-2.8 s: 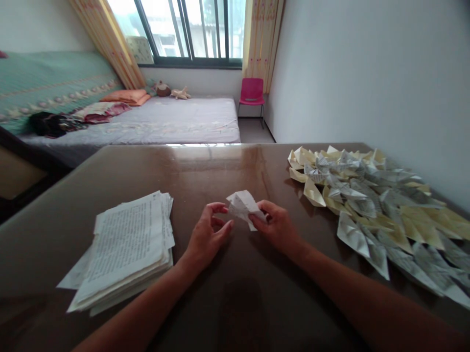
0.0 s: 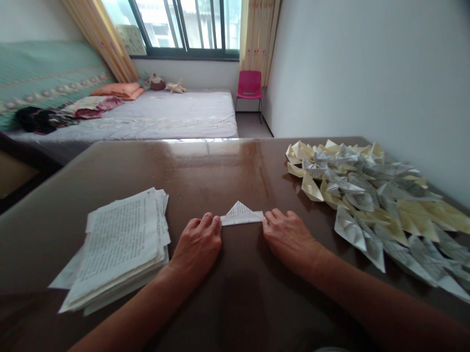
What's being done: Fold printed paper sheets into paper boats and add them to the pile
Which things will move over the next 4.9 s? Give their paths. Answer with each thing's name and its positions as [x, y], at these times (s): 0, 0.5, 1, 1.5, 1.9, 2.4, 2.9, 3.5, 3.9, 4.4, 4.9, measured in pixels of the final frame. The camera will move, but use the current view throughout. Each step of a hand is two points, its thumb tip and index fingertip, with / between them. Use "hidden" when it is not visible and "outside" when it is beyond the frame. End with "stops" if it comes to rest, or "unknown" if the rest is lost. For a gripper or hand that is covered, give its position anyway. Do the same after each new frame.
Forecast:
folded printed paper sheet: [240, 215] [240, 216] [241, 224] [240, 225] [241, 226] [242, 226] [241, 225] [243, 226] [233, 209] [240, 218] [246, 224]
left hand: [214, 233]/[220, 227] [215, 227]/[221, 223] [239, 233]/[242, 219] [239, 238]/[242, 231] [238, 239]/[243, 231] [239, 234]/[246, 225] [238, 231]/[243, 214] [240, 234]/[250, 219] [239, 235]/[247, 226] [242, 241]/[248, 234] [231, 240]/[241, 240]
right hand: [269, 229]/[268, 233] [253, 222]/[256, 215] [248, 225]/[248, 219] [250, 224]/[252, 218] [252, 222]/[252, 223] [259, 232]/[251, 229] [249, 219]/[254, 217] [249, 226]/[248, 224] [253, 216]/[257, 225] [250, 231]/[257, 247] [258, 207]/[253, 206]

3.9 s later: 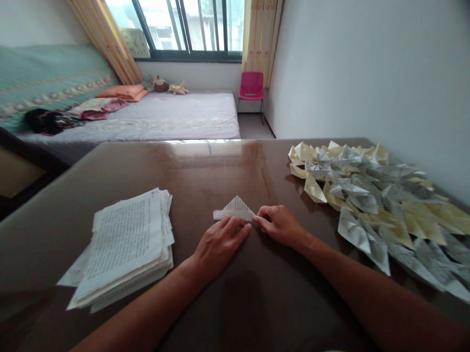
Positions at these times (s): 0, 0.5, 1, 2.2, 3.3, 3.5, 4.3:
folded printed paper sheet: [236, 210] [243, 219] [249, 225] stops
left hand: [242, 236]/[250, 227] [245, 242]/[251, 235] [235, 241]/[244, 240] [238, 237]/[253, 222] [242, 236]/[249, 218] stops
right hand: [256, 217]/[260, 225] [253, 232]/[260, 248] [261, 208]/[256, 207] [253, 211]/[251, 210] [257, 208]/[251, 206] [256, 210]/[247, 208] [262, 210]/[248, 196]

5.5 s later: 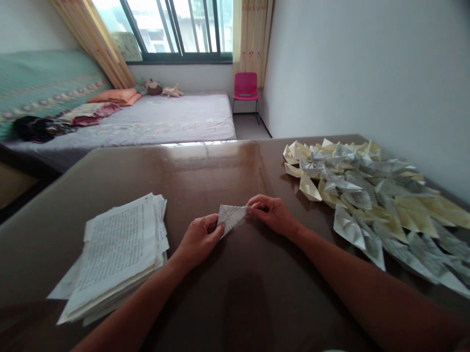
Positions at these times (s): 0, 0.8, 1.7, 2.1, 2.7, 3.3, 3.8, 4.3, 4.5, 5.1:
folded printed paper sheet: [230, 217] [228, 219] [234, 211] [233, 215] [234, 221] [236, 230] [240, 237] [243, 237] [243, 237] [238, 233]
left hand: [227, 225]/[230, 229] [227, 227]/[232, 229] [221, 214]/[226, 220] [222, 220]/[224, 223] [229, 224]/[220, 234] [233, 232]/[232, 223] [234, 239]/[236, 224] [232, 246]/[238, 226] [230, 244]/[235, 224] [225, 238]/[227, 239]
right hand: [247, 212]/[247, 210] [250, 218]/[246, 216] [250, 212]/[250, 220] [249, 217]/[252, 226] [239, 241]/[231, 206] [238, 241]/[231, 215] [246, 238]/[232, 214] [247, 234]/[235, 222] [246, 233]/[236, 220] [254, 231]/[244, 231]

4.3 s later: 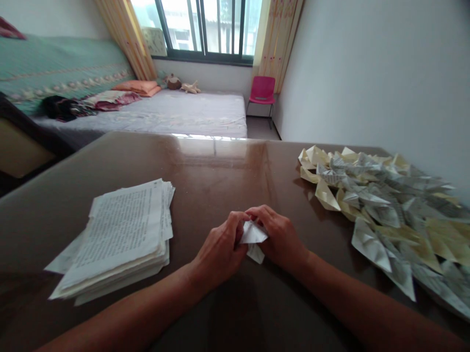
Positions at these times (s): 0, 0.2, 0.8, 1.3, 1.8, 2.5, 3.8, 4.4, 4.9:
folded printed paper sheet: [253, 237] [252, 237] [246, 231] [245, 231] [248, 236] [257, 237] [256, 232] stops
left hand: [238, 244]/[248, 224] [237, 241]/[245, 221] [232, 234]/[233, 236] [237, 222]/[242, 209] [247, 226]/[245, 206] [245, 225]/[247, 211] [245, 235]/[246, 236] [245, 224]/[236, 228] [243, 236]/[250, 230]
right hand: [256, 233]/[246, 219] [255, 233]/[246, 216] [263, 232]/[252, 230] [257, 235]/[252, 235] [255, 230]/[253, 222] [256, 215]/[256, 221] [268, 233]/[264, 233] [266, 223]/[267, 222] [266, 225]/[261, 225]

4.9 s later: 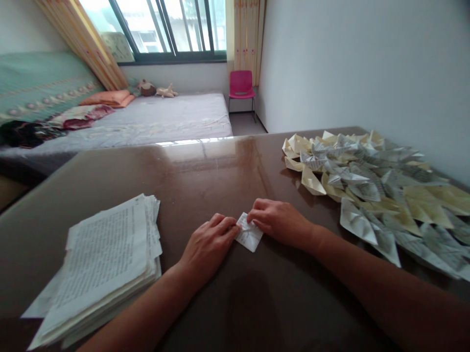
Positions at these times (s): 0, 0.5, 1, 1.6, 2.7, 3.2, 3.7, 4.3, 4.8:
folded printed paper sheet: [249, 232] [248, 231] [246, 239] [238, 219] [239, 221] [238, 220] [239, 219] [240, 220] [236, 223]
left hand: [236, 238]/[241, 231] [233, 245]/[236, 236] [236, 238]/[232, 242] [229, 222]/[224, 225] [229, 229]/[232, 229] [228, 221]/[230, 216] [229, 237]/[239, 224] [214, 239]/[229, 225] [227, 232]/[232, 224]
right hand: [257, 223]/[252, 224] [271, 238]/[268, 240] [248, 230]/[252, 224] [240, 225]/[243, 208] [250, 224]/[248, 227] [249, 219]/[247, 216] [248, 231]/[239, 222] [264, 242]/[262, 245] [242, 232]/[238, 219]

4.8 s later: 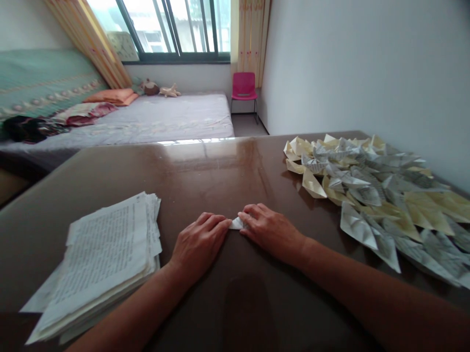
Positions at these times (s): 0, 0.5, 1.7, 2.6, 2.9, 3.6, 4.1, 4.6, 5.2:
folded printed paper sheet: [236, 224] [237, 223] [235, 230] [237, 233] [236, 232] [235, 234] [235, 237] [239, 239] [240, 242]
left hand: [227, 232]/[232, 225] [231, 231]/[237, 223] [232, 233]/[236, 208] [230, 245]/[236, 241] [232, 248]/[239, 237] [241, 260]/[243, 245] [241, 242]/[232, 224] [248, 244]/[235, 242] [237, 232]/[238, 231]
right hand: [242, 233]/[238, 220] [247, 231]/[237, 225] [240, 233]/[229, 224] [250, 238]/[241, 238] [242, 239]/[237, 238] [237, 233]/[239, 225] [244, 239]/[237, 226] [244, 236]/[244, 231] [241, 235]/[243, 231]

